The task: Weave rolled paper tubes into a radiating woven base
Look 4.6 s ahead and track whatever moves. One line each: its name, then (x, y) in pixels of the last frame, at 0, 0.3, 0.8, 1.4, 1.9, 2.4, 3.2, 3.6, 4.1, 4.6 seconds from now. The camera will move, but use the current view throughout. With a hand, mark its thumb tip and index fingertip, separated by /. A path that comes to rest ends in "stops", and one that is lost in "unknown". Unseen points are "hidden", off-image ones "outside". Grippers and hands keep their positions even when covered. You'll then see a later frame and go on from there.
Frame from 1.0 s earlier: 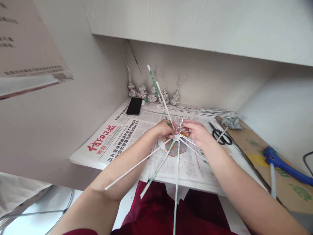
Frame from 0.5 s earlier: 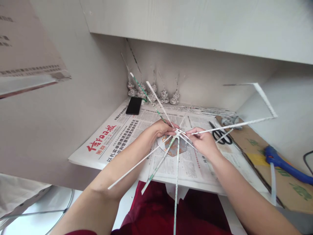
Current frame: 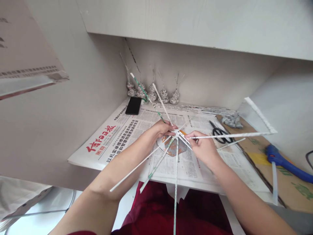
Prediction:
woven paper-tube base with radiating spokes: (177, 133) (177, 135) (176, 135) (172, 131) (171, 127) (175, 125) (179, 129) (186, 128) (181, 133) (177, 132)
left hand: (178, 129)/(175, 129) (181, 130)/(178, 128) (180, 132)/(180, 129) (176, 128)/(172, 126) (174, 123)/(169, 121) unknown
right hand: (188, 139)/(185, 139) (188, 142)/(184, 142) (190, 135)/(191, 134) (230, 111)/(231, 107) unknown

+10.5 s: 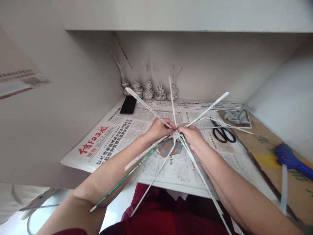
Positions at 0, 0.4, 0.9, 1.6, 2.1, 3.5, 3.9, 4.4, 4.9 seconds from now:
woven paper-tube base with radiating spokes: (176, 134) (175, 133) (175, 133) (176, 133) (176, 132) (173, 131) (173, 130) (173, 128) (170, 126)
left hand: (174, 131)/(175, 130) (174, 130)/(172, 129) (174, 130)/(173, 127) (178, 131)/(177, 128) (176, 129)/(177, 126) (177, 127)/(174, 128) (176, 127)/(174, 126) (177, 123)/(174, 125) (172, 121)/(170, 123)
right hand: (177, 129)/(177, 128) (176, 130)/(177, 126) (174, 129)/(176, 126) (175, 129)/(177, 129) (176, 129)/(178, 128) (175, 125)/(178, 126) (177, 128)/(181, 126) (177, 125)/(179, 125) (175, 122)/(175, 126)

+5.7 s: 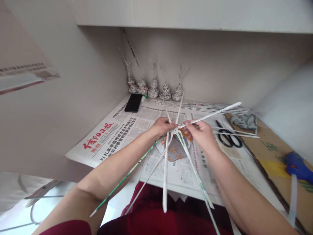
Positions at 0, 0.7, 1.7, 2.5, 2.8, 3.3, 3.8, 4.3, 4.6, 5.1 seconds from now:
left hand: (180, 126)/(176, 125) (182, 132)/(178, 129) (181, 133)/(181, 132) (178, 130)/(178, 130) (178, 131)/(178, 131) (182, 129)/(179, 130) (183, 127)/(179, 130) (182, 131)/(176, 128) stops
right hand: (184, 122)/(185, 123) (181, 124)/(183, 123) (180, 125)/(182, 125) (181, 128)/(180, 127) (182, 127)/(181, 129) (182, 126)/(182, 128) (182, 126)/(182, 128) (181, 125)/(183, 126) (184, 123)/(189, 122) (198, 114)/(198, 117)

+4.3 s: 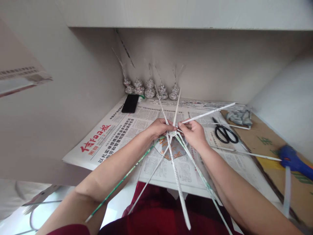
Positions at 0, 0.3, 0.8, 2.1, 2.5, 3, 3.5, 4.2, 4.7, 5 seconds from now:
woven paper-tube base with radiating spokes: (173, 133) (172, 133) (172, 133) (170, 128) (171, 128) (170, 127) (170, 124) (174, 124) (176, 127) (177, 127)
left hand: (179, 129)/(174, 127) (177, 129)/(173, 127) (178, 129)/(173, 126) (172, 125)/(170, 122) (173, 124)/(173, 121) (174, 124)/(170, 121) (174, 117)/(170, 115) (174, 115)/(171, 118) (177, 119)/(172, 122) (178, 119)/(175, 121)
right hand: (178, 123)/(180, 124) (181, 122)/(185, 120) (194, 112)/(195, 115) (179, 127)/(179, 129) (179, 128)/(177, 128) (177, 129)/(176, 130) (175, 123)/(173, 123) (176, 120)/(178, 123) stops

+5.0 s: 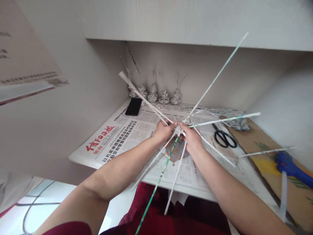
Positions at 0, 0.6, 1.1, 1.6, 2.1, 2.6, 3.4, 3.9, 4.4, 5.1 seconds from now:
woven paper-tube base with radiating spokes: (179, 130) (183, 131) (180, 134) (178, 134) (177, 135) (177, 135) (179, 136) (178, 135) stops
left hand: (180, 122)/(177, 125) (180, 122)/(183, 128) (183, 127)/(182, 130) (183, 127)/(181, 130) (180, 131)/(179, 131) (178, 131)/(179, 129) (182, 134)/(180, 130) (182, 130)/(178, 128) (179, 130)/(177, 126) (182, 131)/(179, 126)
right hand: (180, 122)/(180, 125) (181, 125)/(181, 128) (180, 127)/(180, 129) stops

